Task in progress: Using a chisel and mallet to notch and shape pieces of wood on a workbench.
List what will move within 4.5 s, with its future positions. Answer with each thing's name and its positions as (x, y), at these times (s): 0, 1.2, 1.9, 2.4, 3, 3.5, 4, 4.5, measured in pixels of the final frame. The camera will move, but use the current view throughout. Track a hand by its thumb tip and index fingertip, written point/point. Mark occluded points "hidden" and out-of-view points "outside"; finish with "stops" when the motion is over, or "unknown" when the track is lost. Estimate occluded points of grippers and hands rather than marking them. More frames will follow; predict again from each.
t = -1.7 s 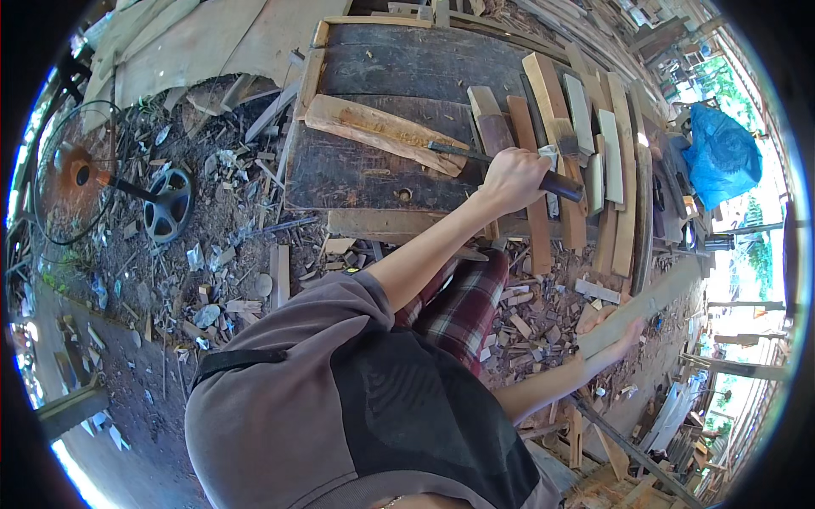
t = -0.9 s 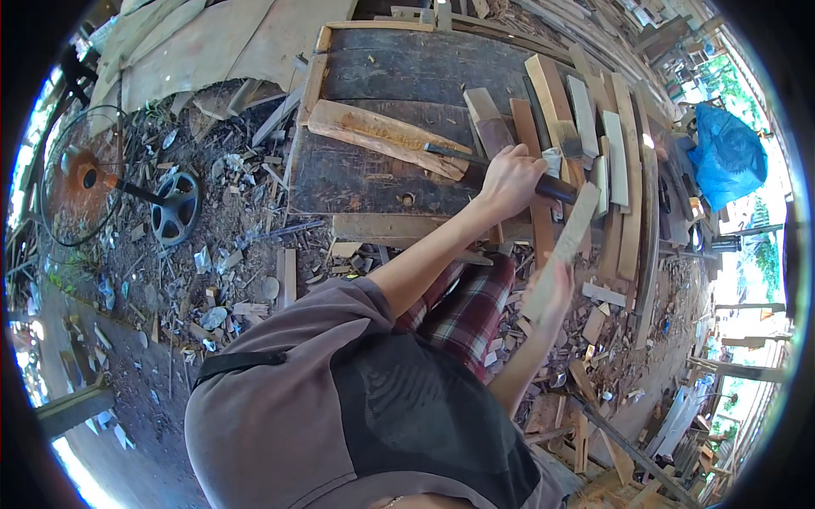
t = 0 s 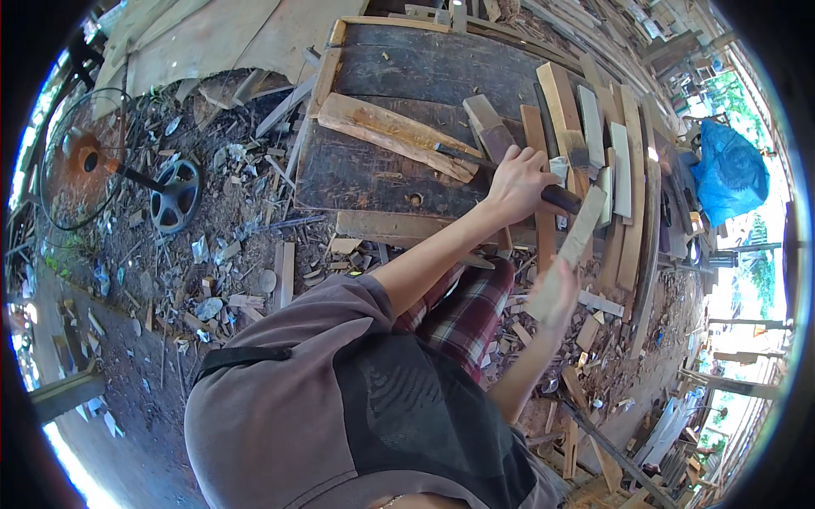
dark-handled chisel: (508, 176) (504, 167) (488, 179) stops
pale wooden block mallet: (569, 251) (593, 250) (581, 265) (584, 279) (582, 275) (590, 288) (587, 275) (370, 191)
short narrow wooden strip: (325, 81) (325, 81) (325, 81) (320, 82) (324, 81) (307, 78) (309, 79) (312, 84)
left hand: (559, 216)/(558, 182) (556, 208)/(556, 167) (379, 126)/(336, 77) (351, 113)/(297, 102) (313, 111)/(309, 112) (284, 104)/(284, 103) (286, 103)/(290, 104) (324, 123)/(301, 104)
right hand: (578, 266)/(563, 255) (597, 259)/(575, 253) (566, 212)/(546, 206) (592, 272)/(577, 265) (588, 281)/(577, 276) (589, 302)/(582, 295) (578, 279)/(575, 275) (364, 215)/(382, 196)

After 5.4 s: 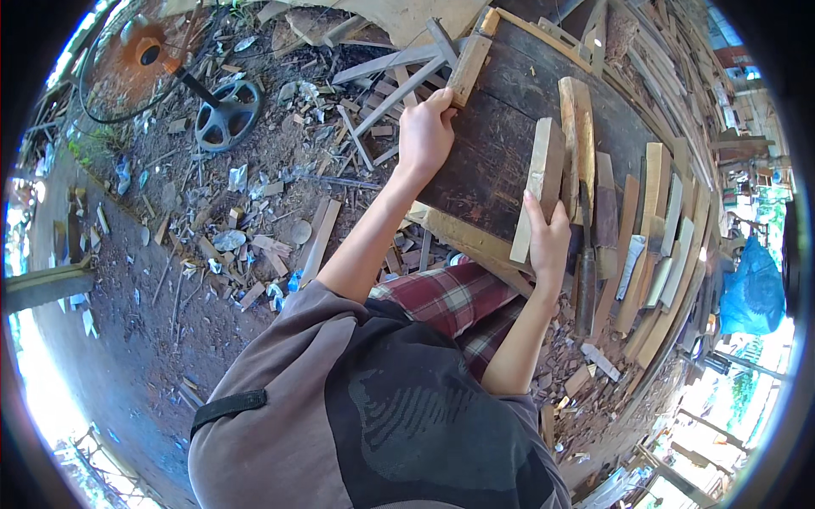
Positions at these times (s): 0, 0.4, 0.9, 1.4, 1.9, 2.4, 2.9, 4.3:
dark-handled chisel: (587, 255) (587, 255) (587, 255) (587, 255) (587, 255) (587, 255) (587, 255) (595, 236)
pale wooden block mallet: (540, 188) (543, 193) (483, 117) (555, 105) (484, 135) (578, 111) (552, 318) (615, 354)
short narrow wooden strip: (467, 71) (467, 70) (459, 86) (463, 66) stops
left hand: (451, 111)/(451, 89) (454, 96)/(429, 80) (430, 86)/(450, 102) (414, 83)/(431, 101) (415, 83)/(417, 95) (420, 77)/(417, 90) (461, 82)/(434, 100) (605, 289)/(618, 268)
right hand: (530, 193)/(536, 201) (536, 198)/(537, 201) (479, 136)/(511, 121) (513, 129)/(545, 116) (479, 141)/(511, 132) (564, 121)/(587, 123) (535, 334)/(553, 322) (604, 360)/(618, 355)

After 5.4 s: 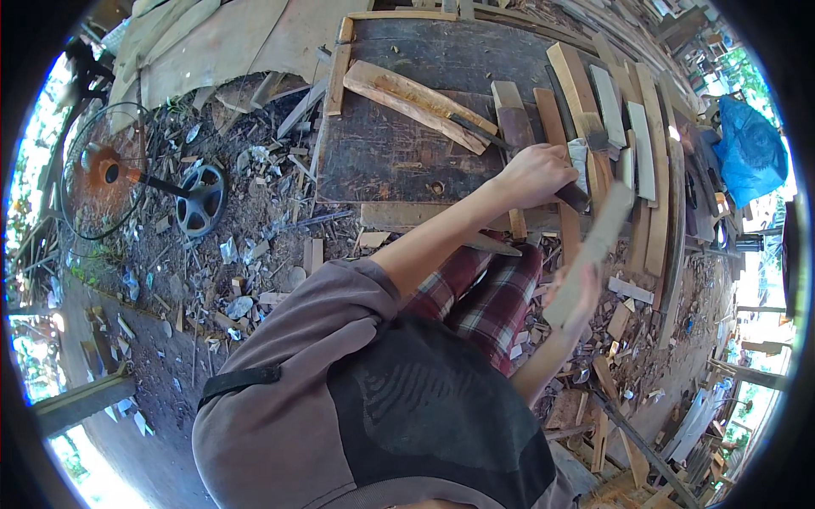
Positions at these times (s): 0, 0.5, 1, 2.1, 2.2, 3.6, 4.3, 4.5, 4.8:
dark-handled chisel: (520, 158) (531, 145) (529, 145) (508, 68) (519, 77) (541, 148) (531, 156) stops
pale wooden block mallet: (591, 255) (624, 266) (595, 275) (504, 217) (506, 216) (617, 280) (619, 269) (579, 243) (583, 241)
left hand: (560, 198)/(562, 184) (585, 170)/(589, 152) (586, 183)/(599, 170) (500, 70)/(492, 44) (513, 84)/(510, 57) (585, 178)/(603, 160) (572, 185)/(571, 174) stops
right hand: (595, 265)/(582, 246) (625, 275)/(615, 250) (589, 289)/(587, 264) (499, 236)/(516, 227) (501, 237)/(518, 227) (605, 298)/(606, 279) (615, 276)/(613, 255) (588, 264)/(590, 249) (582, 256)/(585, 245)

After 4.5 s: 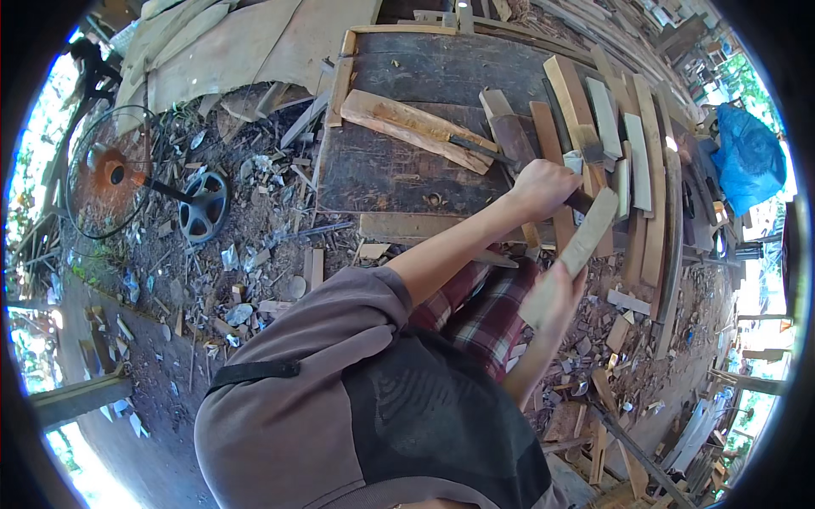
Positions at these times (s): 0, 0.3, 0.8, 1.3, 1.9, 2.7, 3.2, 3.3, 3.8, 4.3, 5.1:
dark-handled chisel: (522, 168) (521, 168) (530, 169) (522, 164) (522, 156) (492, 19) (374, 49) (365, 61) (327, 163) (333, 66) (485, 160)
pale wooden block mallet: (573, 255) (577, 252) (597, 255) (633, 276) (581, 228) (470, 239) (463, 195) (466, 179) (476, 199) (426, 264) (507, 259)
grooved wooden workpiece: (419, 130) (419, 130) (419, 130) (419, 130) (419, 130) (419, 130) (413, 121) (416, 124) (412, 147) stops
left hand: (564, 201)/(563, 191) (564, 200)/(563, 191) (562, 197)/(565, 192) (554, 195)/(569, 185) (559, 192)/(569, 183) outside (414, 47)/(392, 44) (402, 57)/(379, 58) (360, 162)/(339, 130) (339, 45)/(311, 33) (551, 177)/(547, 148)
right hand: (582, 274)/(585, 260) (577, 267)/(580, 256) (594, 270)/(580, 253) (616, 266)/(606, 250) (577, 236)/(587, 226) (470, 259)/(483, 246) (455, 205)/(480, 201) (456, 187)/(485, 182) (458, 222)/(491, 210) (422, 295)/(456, 261) (494, 283)/(517, 267)

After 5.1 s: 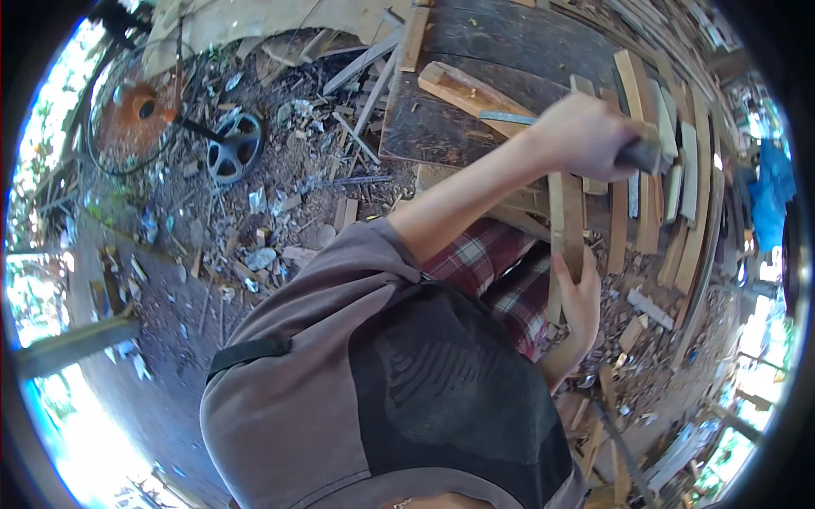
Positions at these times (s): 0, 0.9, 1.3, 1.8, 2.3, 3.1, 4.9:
dark-handled chisel: (567, 134) (547, 122) (546, 122) (528, 113) (559, 115) (542, 108) (547, 124)
pale wooden block mallet: (565, 235) (586, 254) (631, 274) (610, 220) (668, 270) (600, 213) (668, 272)
left hand: (627, 165)/(627, 137) (603, 158)/(602, 143) (599, 161)/(600, 143) (579, 151)/(578, 137) (617, 155)/(609, 142) (599, 151)/(595, 134) (595, 166)/(595, 153)
right hand: (553, 257)/(572, 245) (580, 269)/(600, 266) (627, 275)/(624, 247) (626, 247)/(607, 219) (672, 278)/(658, 244) (622, 243)/(610, 220) (661, 278)/(652, 245)

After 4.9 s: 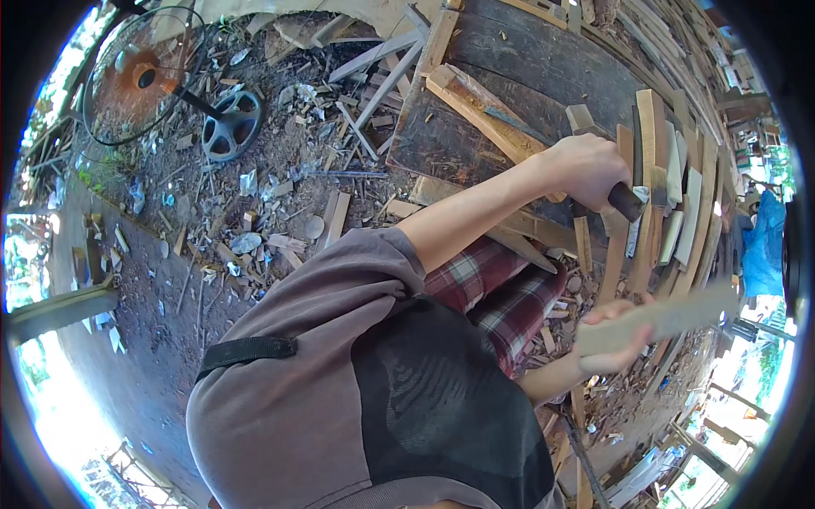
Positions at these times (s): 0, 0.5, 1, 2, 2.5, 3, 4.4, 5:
dark-handled chisel: (563, 155) (553, 152) (555, 148) (566, 146) (565, 158) (563, 152) (586, 157) (570, 151)
pale wooden block mallet: (656, 321) (594, 258) (645, 309) (671, 358) (624, 288) (633, 309) (637, 317) (654, 371)
left hand: (604, 206)/(606, 192) (590, 201)/(596, 190) (594, 198)/(597, 189) (608, 201)/(611, 184) (607, 197)/(611, 183) (599, 199)/(604, 186) (629, 206)/(627, 191) (613, 202)/(613, 186)
right hand: (648, 327)/(645, 291) (587, 270)/(602, 264) (636, 316)/(633, 290) (656, 352)/(664, 316) (618, 296)/(617, 277) (620, 340)/(624, 304) (631, 323)/(626, 307) (647, 355)/(653, 324)

